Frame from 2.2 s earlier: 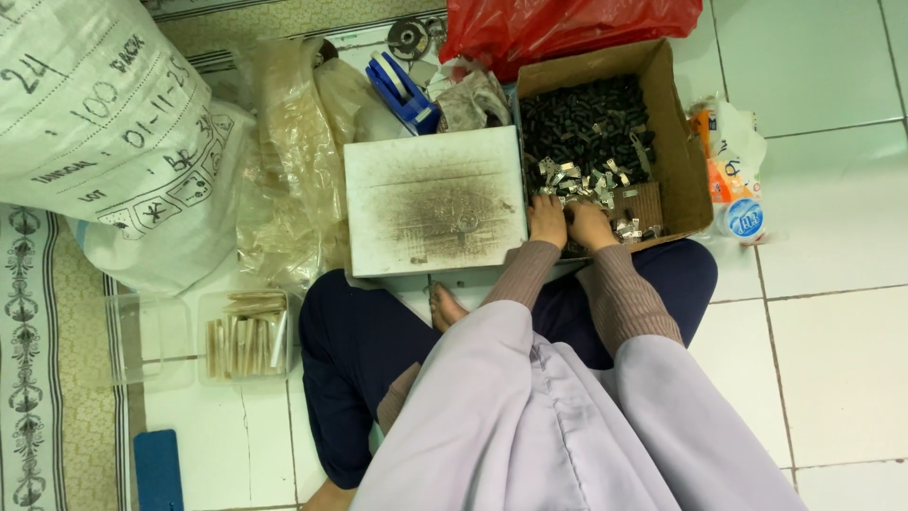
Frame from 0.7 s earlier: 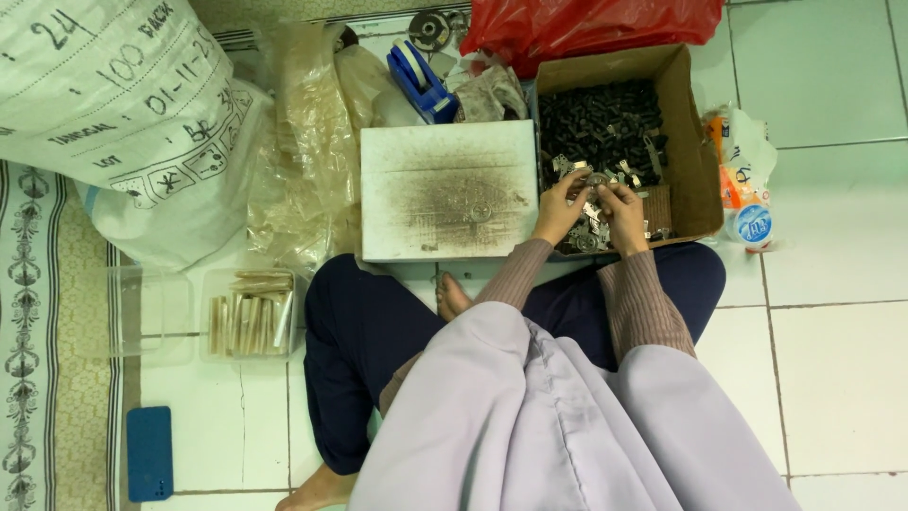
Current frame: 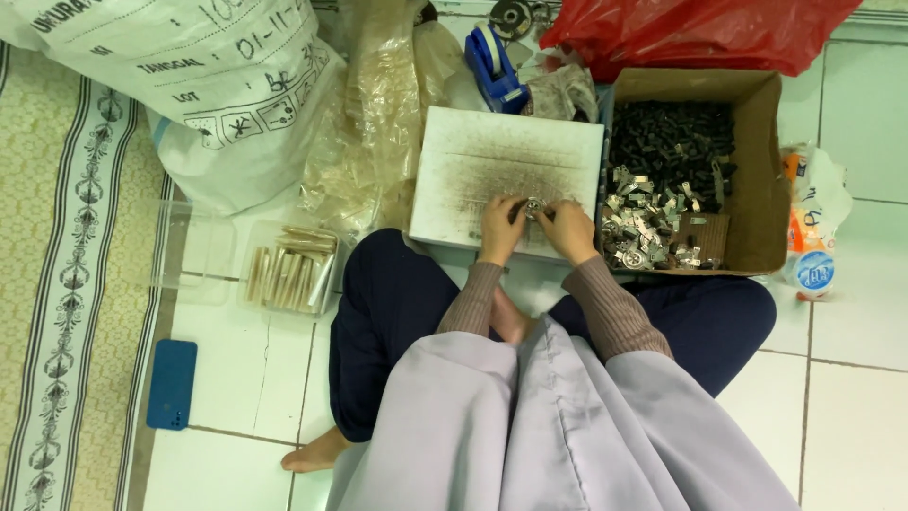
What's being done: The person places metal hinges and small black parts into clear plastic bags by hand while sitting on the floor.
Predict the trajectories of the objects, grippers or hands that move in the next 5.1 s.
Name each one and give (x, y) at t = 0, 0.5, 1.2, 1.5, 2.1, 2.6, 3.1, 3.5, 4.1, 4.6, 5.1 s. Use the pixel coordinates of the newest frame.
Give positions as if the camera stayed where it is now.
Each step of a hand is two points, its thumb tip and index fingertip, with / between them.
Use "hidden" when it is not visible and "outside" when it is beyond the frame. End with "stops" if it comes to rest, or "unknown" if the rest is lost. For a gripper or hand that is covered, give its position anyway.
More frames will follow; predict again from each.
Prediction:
bunch of silver metal hinges: (533, 209) (544, 203) (539, 185) (522, 200) (526, 199) stops
left hand: (524, 208)/(523, 198) (536, 219)/(533, 206) (531, 187)/(532, 172) (511, 195)/(523, 187) (556, 176)/(559, 162) (617, 228)/(625, 201) (610, 236)/(615, 222) (612, 234)/(615, 230) (634, 202)/(631, 184) (645, 207)/(646, 192) (643, 208)/(648, 196)
right hand: (535, 217)/(542, 218) (545, 204)/(557, 209) (548, 184)/(547, 179) (529, 202)/(520, 193) (596, 178)/(595, 167) (619, 242)/(628, 216) (624, 238)/(631, 214) (628, 239)/(626, 227) (669, 207)/(676, 203) (654, 207)/(657, 201) (648, 204)/(650, 200)

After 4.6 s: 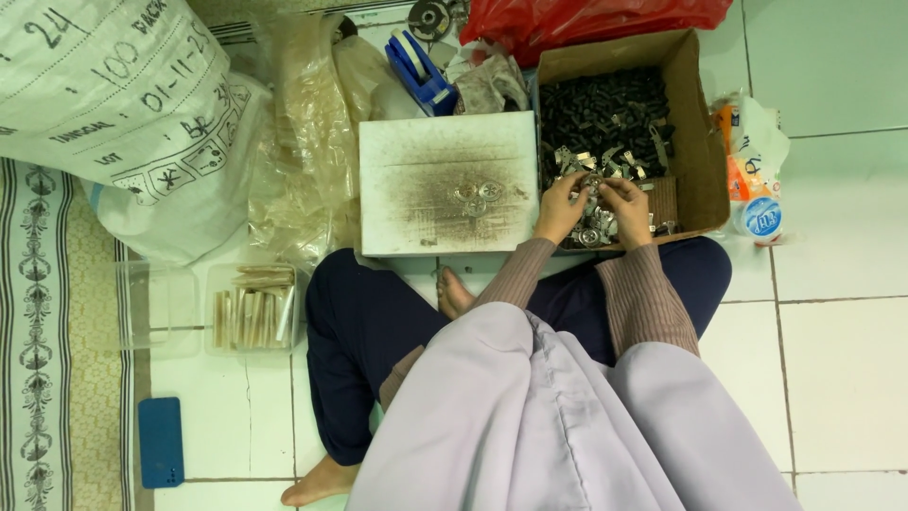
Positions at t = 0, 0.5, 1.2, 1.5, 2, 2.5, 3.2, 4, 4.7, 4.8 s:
bunch of silver metal hinges: (590, 183) (589, 182) (489, 198) (488, 195) stops
left hand: (588, 186)/(588, 170) (586, 187)/(589, 175) (488, 206)/(480, 196) (490, 210)/(476, 192) (590, 207)/(596, 187) (572, 217)/(574, 210) (577, 227)/(574, 218) (583, 164)/(572, 163) (596, 172)/(575, 153) (596, 173)/(575, 153)
right hand: (599, 183)/(602, 177) (592, 181)/(595, 177) (499, 200)/(502, 191) (497, 197)/(504, 183) (591, 196)/(595, 186) (578, 218)/(581, 210) (572, 224)/(579, 220) (611, 170)/(613, 161) (609, 173)/(618, 162) (613, 171)/(623, 161)

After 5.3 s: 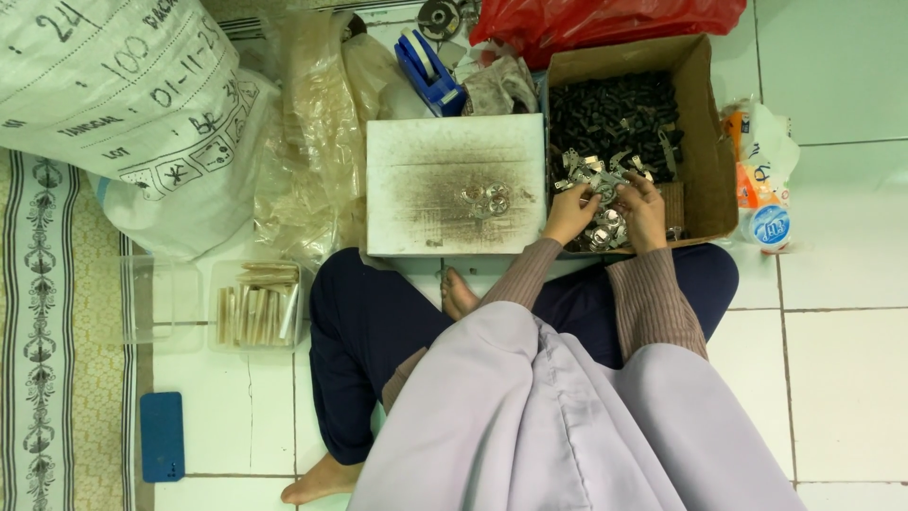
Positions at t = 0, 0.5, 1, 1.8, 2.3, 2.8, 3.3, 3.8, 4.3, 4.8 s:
bunch of silver metal hinges: (604, 183) (596, 191) (580, 179) (489, 197) stops
left hand: (605, 198)/(597, 191) (594, 197)/(597, 186) (571, 187)/(570, 172) (479, 195)/(473, 194) (588, 194)/(593, 174) (576, 232)/(579, 219) (570, 229)/(570, 230) (590, 196)/(586, 192) (606, 198)/(600, 191) (598, 198)/(594, 192)
right hand: (615, 183)/(625, 170) (601, 192)/(602, 182) (583, 190)/(596, 166) (492, 188)/(495, 182) (599, 178)/(606, 173) (579, 230)/(598, 206) (590, 230)/(595, 216) (611, 188)/(620, 181) (622, 183)/(629, 175) (601, 192)/(604, 183)

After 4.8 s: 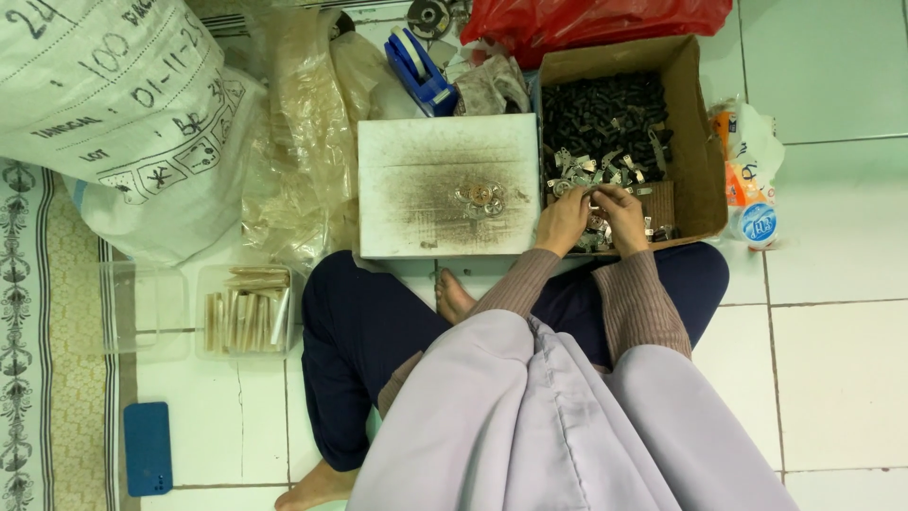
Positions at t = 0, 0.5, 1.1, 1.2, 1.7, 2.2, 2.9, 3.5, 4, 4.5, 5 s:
bunch of silver metal hinges: (594, 194) (554, 184) (479, 192) stops
left hand: (591, 199)/(587, 192) (550, 186)/(544, 182) (473, 199)/(465, 185) (471, 199)/(464, 186) (571, 186)/(563, 156) (563, 235)/(571, 202) (570, 225)/(574, 209) (572, 229)/(575, 215) (573, 225)/(570, 189) (578, 222)/(584, 205) (572, 217)/(577, 206)
right hand: (593, 193)/(596, 184) (556, 188)/(561, 187) (481, 191)/(490, 178) (480, 190)/(490, 180) (598, 165)/(602, 158) (585, 232)/(589, 197) (584, 224)/(609, 207) (577, 223)/(584, 210) (585, 210)/(597, 188) (583, 213)/(581, 191) (587, 209)/(588, 196)

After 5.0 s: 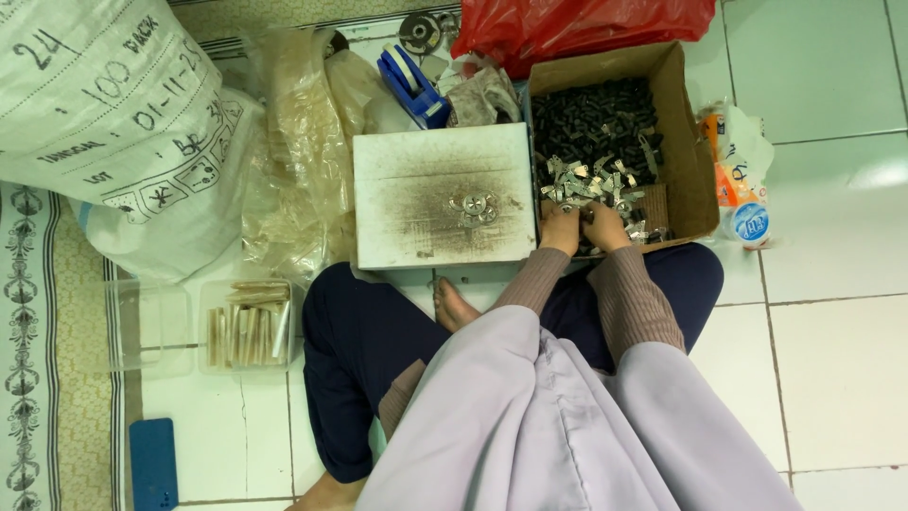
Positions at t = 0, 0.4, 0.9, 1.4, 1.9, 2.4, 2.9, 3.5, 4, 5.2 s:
bunch of silver metal hinges: hidden (602, 186) (592, 184) (592, 188) (554, 187) (474, 203) stops
left hand: (568, 229)/(573, 219) (596, 208)/(593, 186) (588, 194)/(579, 178) (596, 196)/(592, 186) (551, 187)/(547, 180) (468, 207)/(454, 198) (468, 205)/(449, 188) (571, 239)/(566, 199) (570, 234)/(576, 214) (605, 191)/(594, 173)
right hand: (583, 221)/(584, 208) (613, 185)/(620, 177) (614, 179)/(606, 177) (597, 188)/(600, 175) (555, 186)/(557, 181) (478, 203)/(482, 191) (487, 195)/(488, 180) (584, 222)/(614, 193) (592, 229)/(611, 199) (618, 185)/(612, 178)

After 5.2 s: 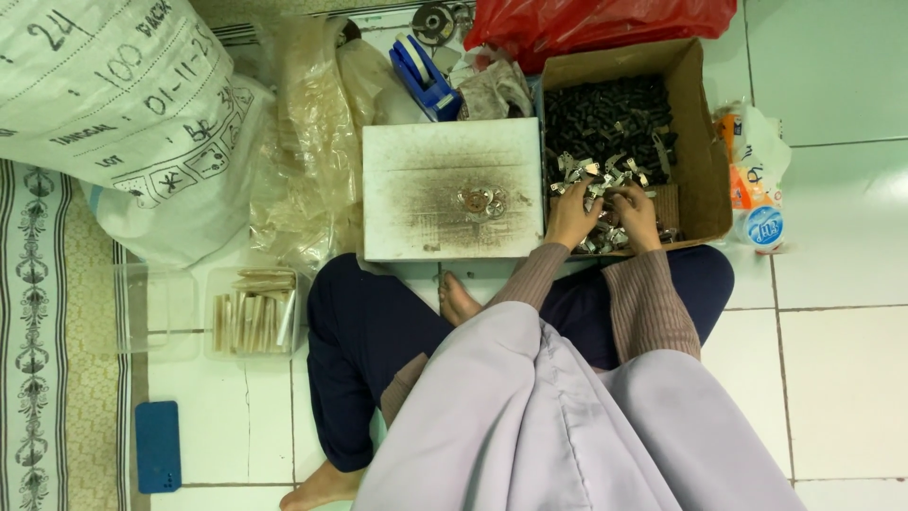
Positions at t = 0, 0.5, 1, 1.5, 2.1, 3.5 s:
bunch of silver metal hinges: (602, 190) (600, 185) (481, 191) (478, 203) (464, 206) (464, 206)
left hand: (603, 199)/(592, 180) (595, 193)/(593, 189) (463, 194)/(461, 194) (467, 203)/(450, 191) (572, 230)/(565, 203) (579, 206)/(577, 197)
right hand: (616, 193)/(611, 185) (599, 189)/(607, 181) (476, 201)/(482, 188) (484, 195)/(493, 177) (577, 239)/(603, 205) (582, 203)/(581, 195)

